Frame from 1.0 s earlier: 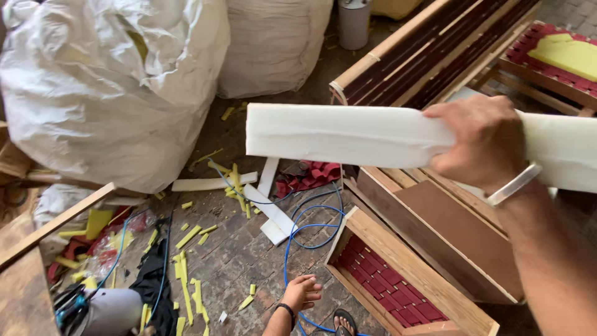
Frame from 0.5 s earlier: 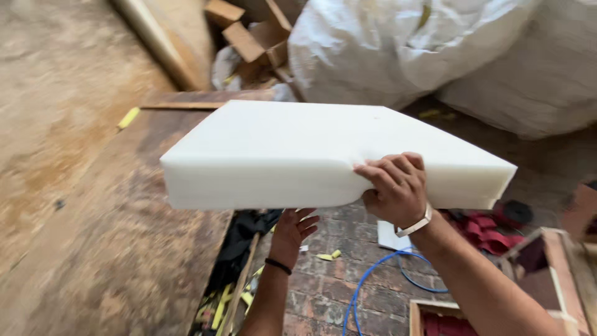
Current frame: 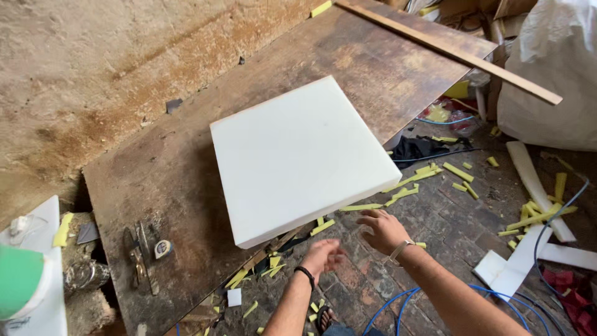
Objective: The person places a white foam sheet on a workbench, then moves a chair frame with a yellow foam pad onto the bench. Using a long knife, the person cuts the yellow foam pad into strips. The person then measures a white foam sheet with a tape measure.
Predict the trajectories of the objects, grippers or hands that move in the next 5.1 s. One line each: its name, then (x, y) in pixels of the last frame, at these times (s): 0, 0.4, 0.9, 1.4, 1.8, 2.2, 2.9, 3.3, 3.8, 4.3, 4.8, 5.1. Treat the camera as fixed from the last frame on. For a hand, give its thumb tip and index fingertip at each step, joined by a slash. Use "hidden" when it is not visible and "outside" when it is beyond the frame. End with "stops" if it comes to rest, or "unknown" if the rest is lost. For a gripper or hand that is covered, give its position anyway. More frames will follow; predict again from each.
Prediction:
white foam sheet: (300, 159) (293, 151) (271, 145) (272, 139) stops
blue and silver tape measure: (162, 249) (162, 249) (162, 249) (162, 249) (144, 256) (193, 203) (339, 116) (354, 103) (358, 100) (335, 183) (313, 194) (311, 198)
left hand: (335, 242)/(339, 243) (267, 220)/(259, 215) (258, 236)/(238, 230) (205, 263)/(194, 263) (174, 261)/(158, 263) (233, 215)/(229, 206) (235, 216)/(225, 217) (234, 212)/(222, 220) (229, 214)/(218, 220) (262, 160)/(261, 164) (275, 159)/(282, 163) (267, 163)/(273, 170)
right hand: (363, 233)/(356, 220) (339, 215)/(354, 207) (320, 175)/(336, 179) (240, 223)/(239, 224) (238, 216)/(244, 218) (226, 207)/(231, 194) (352, 136)/(355, 135) (359, 129)/(366, 124) (359, 125)/(364, 125) (330, 187)/(332, 195) (308, 190)/(306, 199) (312, 197)/(311, 207)

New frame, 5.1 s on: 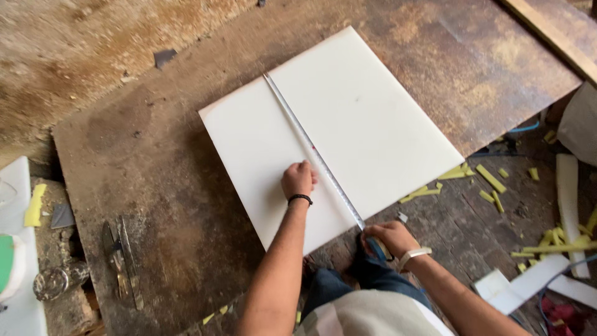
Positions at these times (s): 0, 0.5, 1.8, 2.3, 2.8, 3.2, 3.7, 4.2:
white foam sheet: (325, 140) (325, 140) (325, 140) (325, 140) (319, 134) (313, 124) (312, 133) (308, 158)
blue and silver tape measure: (376, 247) (374, 247) (212, 234) (178, 211) stops
left hand: (308, 161)/(314, 170) (305, 171)/(309, 174) (191, 221)/(201, 218) (270, 208)/(251, 189) (293, 213)/(311, 187) (296, 173)/(279, 158) (305, 201)/(284, 178) (295, 223)/(279, 200)
right hand: (367, 227)/(363, 238) (366, 227)/(363, 237) (270, 222)/(274, 211) (377, 140)/(391, 130) (415, 140)/(426, 147) (352, 214)/(357, 226) (357, 195)/(359, 215) (352, 222)/(354, 242)

